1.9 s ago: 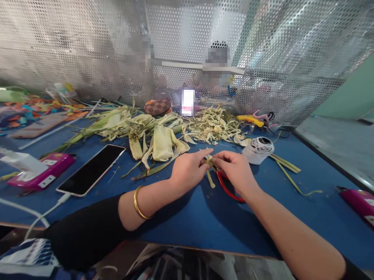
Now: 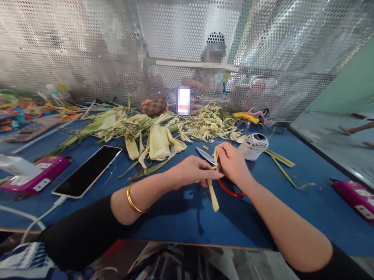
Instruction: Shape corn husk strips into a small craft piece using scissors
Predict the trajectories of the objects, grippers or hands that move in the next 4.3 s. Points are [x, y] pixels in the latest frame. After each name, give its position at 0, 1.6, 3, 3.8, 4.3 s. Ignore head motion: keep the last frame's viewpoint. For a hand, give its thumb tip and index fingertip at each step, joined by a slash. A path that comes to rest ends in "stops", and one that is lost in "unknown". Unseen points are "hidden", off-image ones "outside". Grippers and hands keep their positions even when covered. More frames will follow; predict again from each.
woven corn husk strips: [214, 170] hidden [198, 154] [208, 165] [209, 161]
left hand: [222, 177]/[213, 183] [209, 154]/[205, 161] [205, 153]/[202, 157] [216, 166]/[210, 171] [216, 162]/[209, 171]
right hand: [217, 147]/[217, 154] [200, 166]/[199, 170] [209, 156]/[213, 165] [213, 148]/[216, 158] [220, 142]/[223, 140]

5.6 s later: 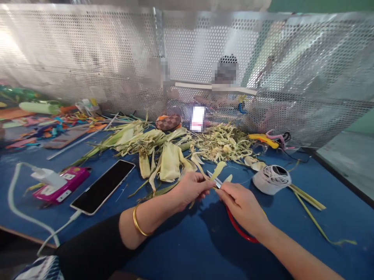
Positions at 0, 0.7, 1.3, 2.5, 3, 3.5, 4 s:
woven corn husk strips: [210, 180] [213, 183] [221, 197] [217, 189] [216, 185] [225, 180] [216, 184]
left hand: [222, 183]/[212, 189] [218, 177]/[214, 188] [230, 196]/[221, 205] [222, 184]/[223, 196] [224, 189]/[218, 190] [218, 186]/[221, 178] [221, 191]/[221, 181]
right hand: [217, 190]/[227, 204] [227, 189]/[235, 207] [226, 183]/[230, 195] [244, 184]/[236, 177] [223, 208]/[212, 205] [228, 201]/[220, 199] [232, 208]/[224, 209]

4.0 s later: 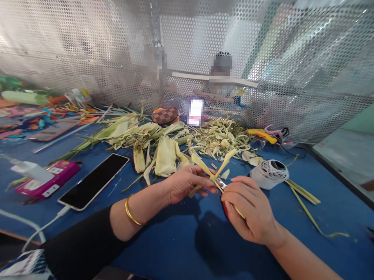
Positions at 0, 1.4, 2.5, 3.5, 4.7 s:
woven corn husk strips: [213, 179] [215, 180] [215, 187] [220, 204] [212, 184]
left hand: [218, 185]/[218, 176] [219, 180]/[219, 183] [220, 183]/[219, 190] [228, 210]/[221, 219] [218, 185]/[225, 187]
right hand: [229, 203]/[220, 205] [217, 188]/[215, 196] [223, 183]/[218, 179] [220, 182]/[220, 189] [219, 194]/[216, 190]

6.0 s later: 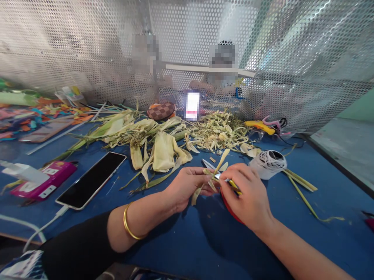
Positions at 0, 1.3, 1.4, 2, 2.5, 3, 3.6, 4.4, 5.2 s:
woven corn husk strips: [212, 177] [214, 176] [214, 177] [207, 171] [212, 178] [213, 180] [209, 170] [212, 173] [215, 180]
left hand: [219, 179]/[219, 175] [224, 185]/[222, 178] [222, 181]/[221, 178] [212, 170]/[208, 169] [221, 186]/[220, 187] [222, 189]/[221, 190] [216, 175]/[213, 178] [217, 180]/[212, 176] [217, 184]/[216, 183]
right hand: [223, 180]/[219, 183] [218, 174]/[220, 186] [216, 175]/[218, 185] [212, 182]/[209, 179] [219, 180]/[213, 179] [219, 175]/[220, 182] [216, 184]/[212, 183] [222, 173]/[220, 179] [217, 175]/[220, 175]

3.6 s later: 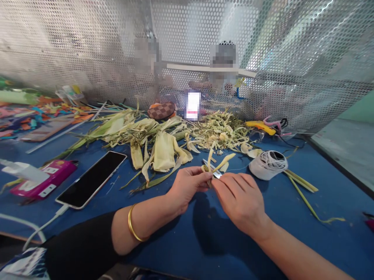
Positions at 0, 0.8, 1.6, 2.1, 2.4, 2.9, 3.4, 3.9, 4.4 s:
woven corn husk strips: [209, 170] [213, 173] [216, 179] [222, 194] [224, 194] [221, 196] [214, 182] [211, 175] [209, 174]
left hand: [216, 175]/[214, 178] [217, 180]/[212, 176] [217, 184]/[216, 183] [221, 202]/[220, 207] [233, 207]/[226, 208] [232, 205]/[220, 210] [227, 186]/[212, 195] [223, 180]/[208, 188] [219, 177]/[212, 181]
right hand: [217, 184]/[212, 183] [223, 173]/[221, 179] [218, 175]/[220, 175] [222, 175]/[223, 182] [221, 172]/[222, 180] [220, 173]/[219, 180] [222, 173]/[224, 182] [208, 197]/[201, 191] [210, 207]/[201, 200]

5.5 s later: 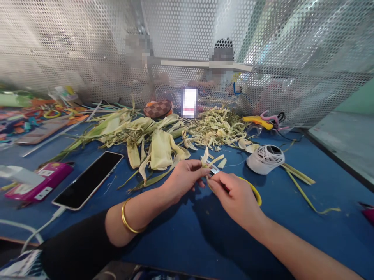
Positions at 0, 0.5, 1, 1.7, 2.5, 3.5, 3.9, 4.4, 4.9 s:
woven corn husk strips: [206, 166] [207, 171] [210, 189] [214, 196] [214, 182] [210, 172] stops
left hand: [215, 170]/[210, 176] [218, 174]/[212, 183] [226, 183]/[217, 195] [226, 200]/[224, 208] [222, 183]/[219, 189] [221, 176]/[215, 179] [219, 178]/[215, 181] [219, 173]/[213, 175] [218, 170]/[210, 177]
right hand: [210, 179]/[212, 189] [217, 169]/[219, 176] [213, 172]/[216, 181] [211, 174]/[213, 181] [217, 166]/[216, 174] [209, 193]/[202, 191] [206, 200]/[200, 200] [211, 179]/[217, 189] [213, 185]/[218, 201]

